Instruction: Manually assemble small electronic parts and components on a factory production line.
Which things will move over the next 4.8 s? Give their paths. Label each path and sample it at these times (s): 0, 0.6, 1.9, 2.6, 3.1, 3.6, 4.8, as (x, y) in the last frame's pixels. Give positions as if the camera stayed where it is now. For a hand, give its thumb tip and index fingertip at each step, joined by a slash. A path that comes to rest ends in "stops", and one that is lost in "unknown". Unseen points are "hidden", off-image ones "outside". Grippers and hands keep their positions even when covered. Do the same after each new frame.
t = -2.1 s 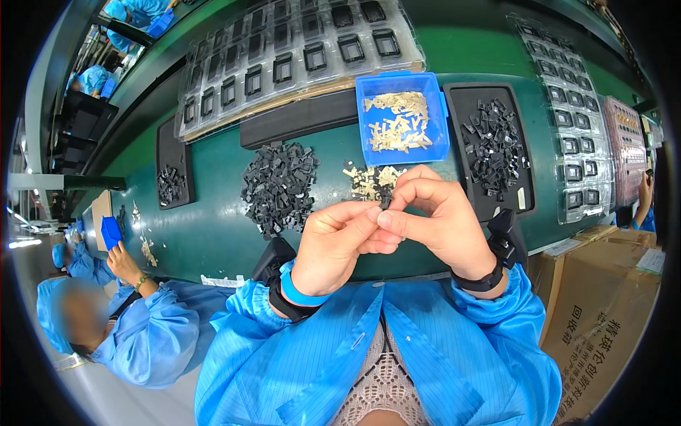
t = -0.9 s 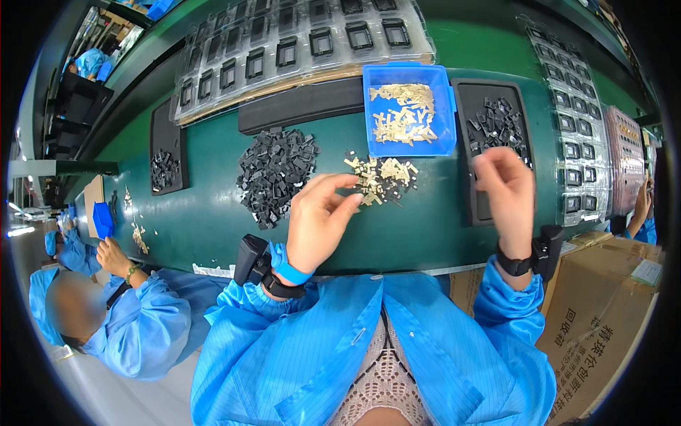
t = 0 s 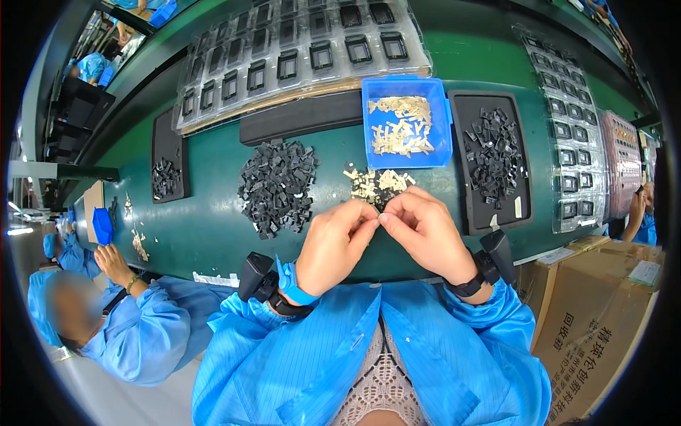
black adhesive strip with amber backing: hidden (381, 205) (368, 242) (367, 248) (367, 251) (366, 252) (396, 259)
left hand: (374, 222)/(367, 220) (371, 214)/(377, 215) (360, 247)/(365, 245) (365, 274)/(365, 265) (357, 263)/(358, 260) (351, 248)/(359, 263) (381, 264)/(376, 254)
right hand: (385, 221)/(389, 217) (463, 293)/(485, 284) (385, 262)/(386, 249) (379, 268)/(382, 263) (421, 141)/(427, 140) (374, 248)/(371, 234) (380, 254)/(388, 250)

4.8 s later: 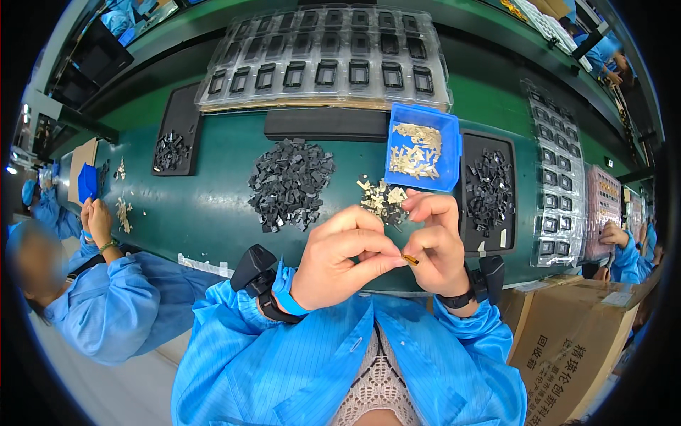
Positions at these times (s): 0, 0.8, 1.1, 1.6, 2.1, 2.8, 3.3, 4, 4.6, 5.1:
black adhesive strip with amber backing: (411, 259) (457, 197) (450, 200) (423, 209) (410, 209) hidden hidden (421, 190) (417, 197) hidden
small black plastic part: hidden hidden hidden hidden hidden (369, 228) (383, 217) (389, 227) (386, 222) (385, 221)
left hand: (396, 262)/(395, 252) (388, 163)/(387, 155) (325, 172)/(323, 164) (329, 176)/(325, 165) (315, 171)/(307, 157) (360, 211)/(381, 203) (374, 228)/(385, 215) (375, 229)/(383, 217) (375, 229)/(383, 213) (373, 230)/(378, 213)
right hand: (396, 253)/(404, 250) (452, 202)/(452, 205) (446, 207)/(448, 210) (421, 216)/(424, 215) (409, 216)/(413, 213) (379, 236)/(392, 202) (391, 226)/(410, 190) (393, 236)/(415, 188) (400, 227)/(415, 199) (404, 232)/(413, 230)

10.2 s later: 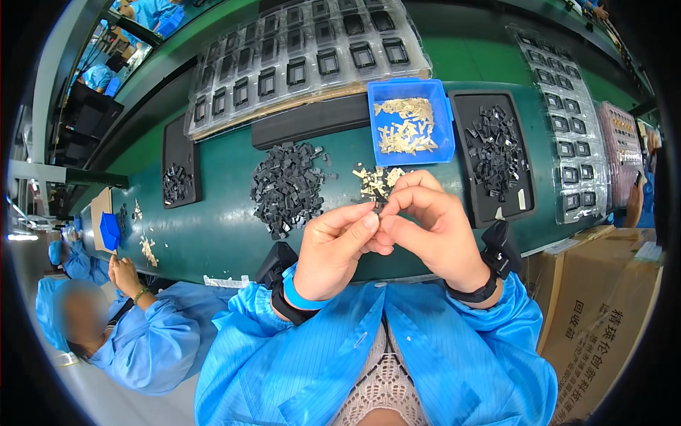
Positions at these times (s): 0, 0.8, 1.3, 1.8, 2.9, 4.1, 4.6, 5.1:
black adhesive strip with amber backing: hidden hidden hidden hidden (386, 220) (384, 214) (393, 240) (413, 240)
left hand: (365, 223)/(377, 205) (374, 234)/(354, 181) (370, 211)/(365, 192) (380, 211)/(373, 207) (381, 225)/(387, 226) (371, 216)/(380, 224) (378, 227)/(380, 247) (395, 245)/(394, 231)
right hand: (386, 219)/(386, 215) (385, 218)/(386, 216) (455, 179)/(459, 180) (451, 182)/(457, 178) (394, 227)/(398, 217) (430, 138)/(429, 129) (396, 236)/(394, 223) (399, 237)/(402, 232)

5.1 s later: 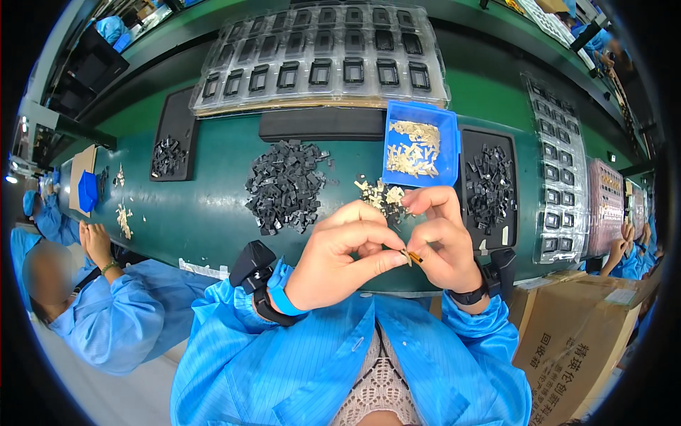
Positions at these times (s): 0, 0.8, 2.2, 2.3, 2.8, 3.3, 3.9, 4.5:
black adhesive strip with amber backing: (414, 257) (418, 252) (440, 192) (447, 194) (432, 208) (435, 181) (437, 143) (419, 172)
left hand: (397, 259)/(397, 245) (401, 260)/(395, 250) (395, 166)/(396, 155) (385, 162)/(387, 149) (328, 199)/(329, 184) (321, 193)/(319, 181) (337, 185)/(332, 172) (356, 210)/(363, 207)
right hand: (401, 252)/(405, 247) (403, 248)/(410, 246) (439, 201)/(444, 200) (445, 203)/(449, 203) (422, 232)/(437, 209) (441, 170)/(454, 150) (436, 153)/(444, 144) (407, 200)/(417, 175)

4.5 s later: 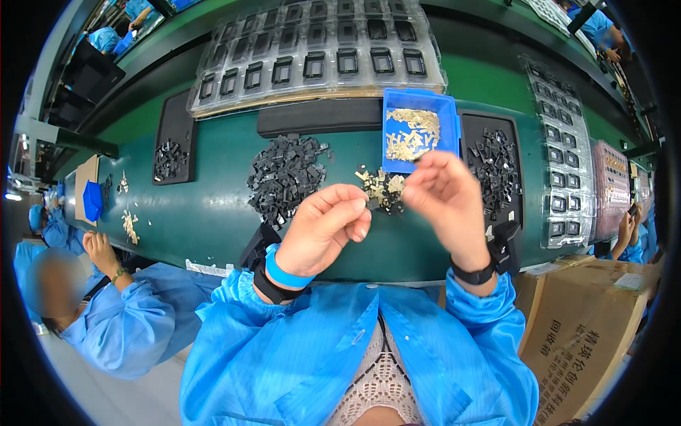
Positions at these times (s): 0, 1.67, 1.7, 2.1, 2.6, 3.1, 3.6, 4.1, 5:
black adhesive strip with amber backing: (417, 160) hidden hidden hidden hidden hidden hidden (399, 215) hidden
left hand: (356, 201)/(362, 198) (372, 224)/(372, 212) (372, 225)/(372, 213) unknown
right hand: (407, 188)/(416, 162) (397, 224)/(407, 222) (396, 224)/(407, 222) (396, 224)/(407, 222) (399, 222)/(408, 219) (398, 223)/(408, 220) (400, 215)/(411, 204) (392, 230)/(395, 225) (393, 223)/(391, 223)

